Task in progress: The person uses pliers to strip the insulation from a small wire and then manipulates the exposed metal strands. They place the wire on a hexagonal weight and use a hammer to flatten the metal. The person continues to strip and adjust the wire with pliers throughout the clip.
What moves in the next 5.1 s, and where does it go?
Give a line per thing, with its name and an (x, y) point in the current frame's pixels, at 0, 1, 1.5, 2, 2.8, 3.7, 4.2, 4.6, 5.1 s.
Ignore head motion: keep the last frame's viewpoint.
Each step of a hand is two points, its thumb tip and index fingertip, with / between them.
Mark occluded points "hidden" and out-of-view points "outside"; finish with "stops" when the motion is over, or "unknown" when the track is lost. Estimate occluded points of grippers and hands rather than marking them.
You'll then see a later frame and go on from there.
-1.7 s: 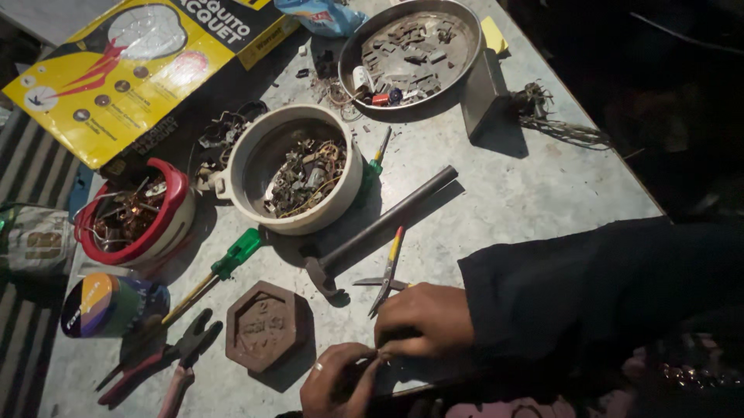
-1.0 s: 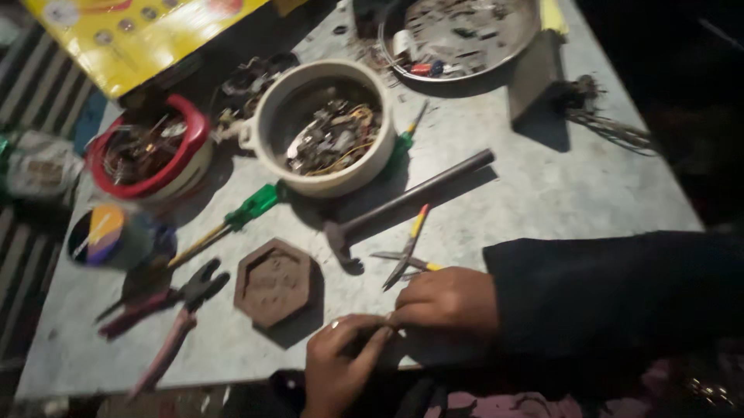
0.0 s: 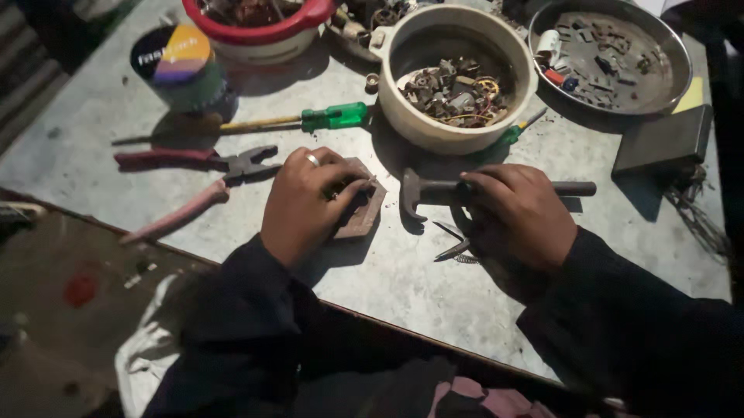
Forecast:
claw hammer with dark metal handle: (486, 190) (453, 187) (466, 158) (458, 191) (485, 177) stops
small metal wire piece: (372, 186) (358, 182) (359, 184) (361, 178) (362, 175) (453, 287) (439, 284) (437, 280) (442, 270)
left hand: (363, 186)/(363, 178) (351, 188)/(342, 180) (351, 188)/(346, 177) (355, 185)/(349, 175) (354, 180)/(348, 171) (443, 293)/(443, 280) (435, 288)/(430, 277) (439, 292)/(429, 276) (426, 271)/(431, 267)
right hand: (480, 221)/(467, 178) (436, 196)/(404, 155) (445, 177)/(417, 139) (437, 193)/(408, 161) (453, 196)/(435, 145) (477, 298)/(465, 283) (462, 297)/(452, 280) (459, 295)/(448, 275) (457, 282)/(446, 255)

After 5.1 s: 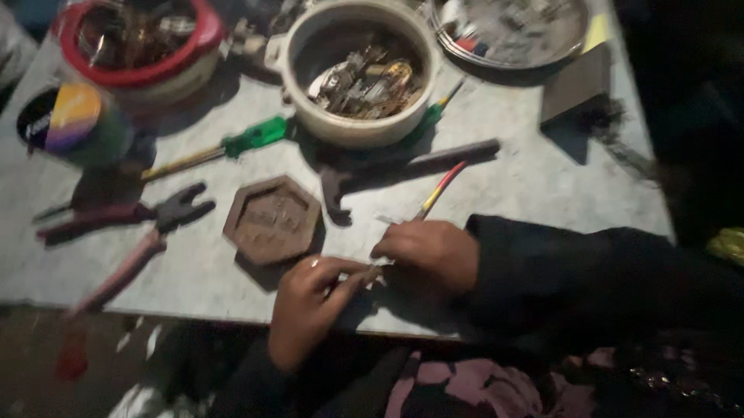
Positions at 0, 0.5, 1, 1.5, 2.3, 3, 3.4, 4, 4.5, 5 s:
left hand: (362, 275)/(367, 268) (359, 272)/(362, 267) (361, 271)/(358, 260) (362, 274)/(359, 260) (363, 276)/(358, 265) (363, 276)/(358, 265) (313, 265)/(337, 236) (317, 280)/(336, 240) (352, 278)/(353, 239) (368, 279)/(369, 267)
right hand: (397, 276)/(379, 253) (390, 275)/(371, 257) (394, 274)/(375, 258) (400, 279)/(378, 261) (391, 279)/(380, 264) (384, 277)/(379, 275) (384, 267)/(376, 265) (381, 263)/(375, 266) (385, 265)/(375, 262) (388, 276)/(382, 262)

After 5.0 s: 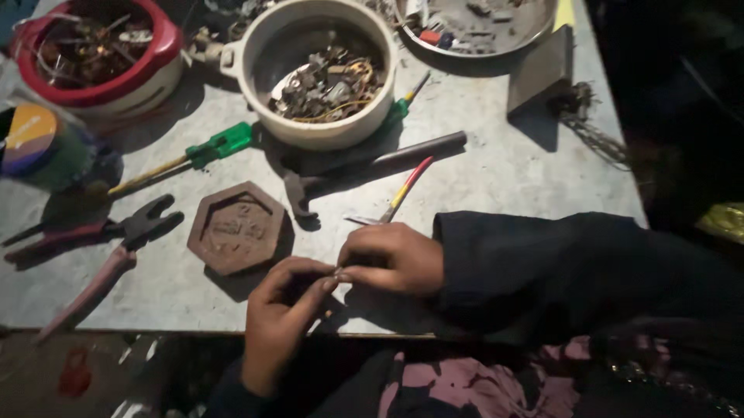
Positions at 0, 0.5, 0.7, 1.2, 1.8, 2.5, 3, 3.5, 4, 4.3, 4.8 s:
small metal wire piece: (337, 275) (338, 279) (336, 283) (343, 272) (355, 185) (339, 188) (341, 191) (340, 195) (339, 192) (341, 199) (344, 201)
left hand: (329, 283)/(330, 271) (330, 286)/(329, 271) (331, 291)/(329, 275) (333, 282)/(336, 260) (339, 198)/(358, 176) (321, 190)/(324, 171) (320, 184)/(331, 177) (324, 194)/(332, 190) (325, 192)/(332, 192) (330, 199)/(333, 197) (335, 201)/(338, 208)
right hand: (347, 279)/(342, 265) (349, 287)/(348, 271) (348, 291)/(342, 273) (356, 279)/(354, 262) (361, 195)/(349, 190) (354, 197)/(351, 189) (361, 200)/(359, 189) (352, 201)/(352, 193) (351, 199)/(345, 187) (348, 211)/(352, 200) (359, 220)/(346, 203)

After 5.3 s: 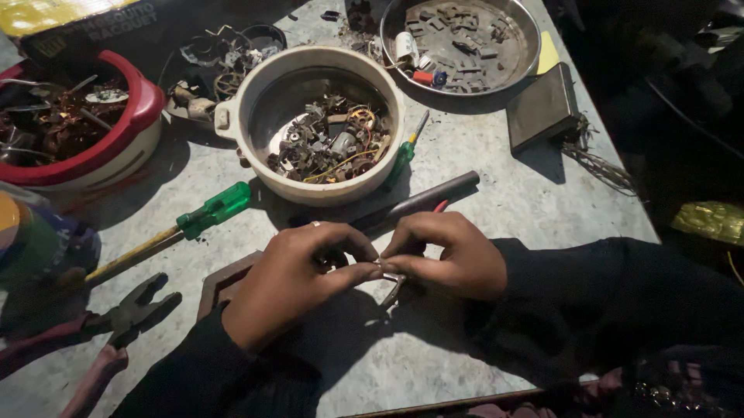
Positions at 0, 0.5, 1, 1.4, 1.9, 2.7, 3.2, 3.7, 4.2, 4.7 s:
claw hammer with dark metal handle: (384, 216) (384, 216) (384, 216) (384, 216) (384, 216) (384, 216) (385, 220) (400, 211) (395, 225) (386, 237)
small metal wire piece: (380, 264) (379, 257) (380, 257) (382, 264) (381, 264) (342, 258) (268, 272) (256, 273) (262, 279) (265, 275)
left hand: (374, 275)/(370, 254) (369, 263)/(368, 245) (371, 266)/(368, 244) (370, 269)/(368, 247) (370, 272)/(371, 249) (331, 268)/(332, 251) (256, 275)/(258, 254) (246, 278)/(252, 259) stops
right hand: (394, 268)/(392, 262) (393, 260)/(389, 257) (393, 261)/(389, 259) (397, 269)/(392, 265) (398, 271)/(393, 266) (399, 264)/(386, 236) (396, 235)/(378, 210) (407, 244)/(395, 218) (396, 261)/(372, 234) (401, 269)/(360, 238)

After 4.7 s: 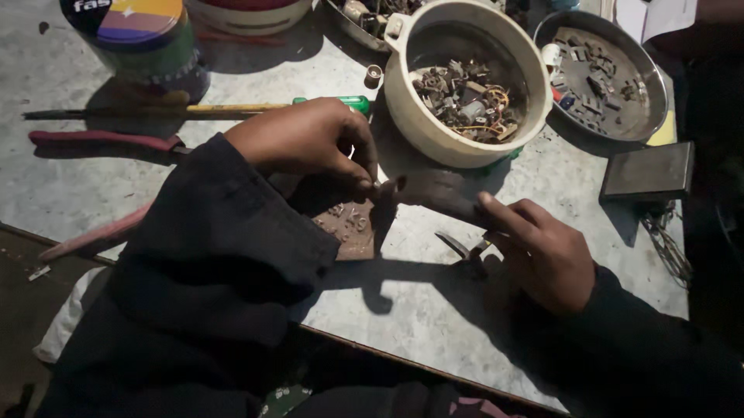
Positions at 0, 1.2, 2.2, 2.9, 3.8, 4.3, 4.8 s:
claw hammer with dark metal handle: (479, 211) (498, 194) (482, 202) stops
small pliers with red and yellow handles: (474, 255) (474, 255) (473, 264) (512, 254) (519, 334) (516, 344) (507, 274)
small metal wire piece: (377, 187) (373, 189) (420, 161) (474, 287) (535, 365) (546, 398) (482, 276)
left hand: (362, 184)/(369, 166) (363, 184)/(369, 164) (406, 159)/(415, 149) (464, 281)/(472, 273) (523, 364)/(534, 362) (542, 395)/(551, 389) (474, 280)/(474, 269)
right hand: (499, 243)/(487, 196) (505, 224)/(498, 178) (536, 261)/(516, 237) (596, 303)/(563, 278) outside/(516, 324) outside/(507, 322) (540, 322)/(562, 264)

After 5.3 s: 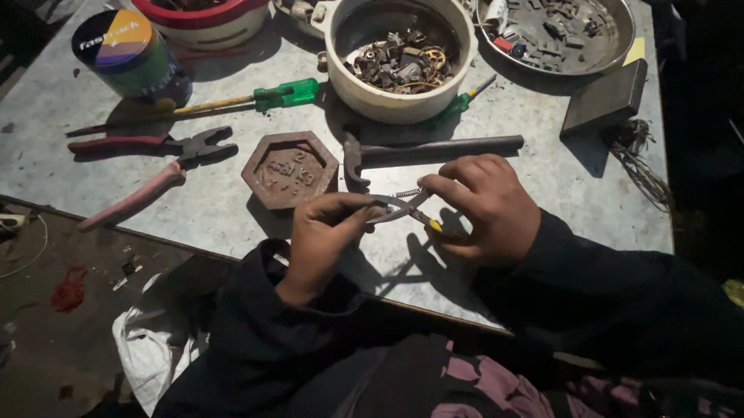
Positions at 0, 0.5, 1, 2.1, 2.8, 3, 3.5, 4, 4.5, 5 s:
right hand: (440, 236)/(424, 181) (442, 227)/(426, 181) (444, 219)/(432, 186) (439, 231)/(430, 181) (442, 226)/(431, 181) (448, 227)/(434, 185) (447, 227)/(432, 185) (458, 214)/(442, 177) (460, 217)/(444, 187) (449, 222)/(437, 180)

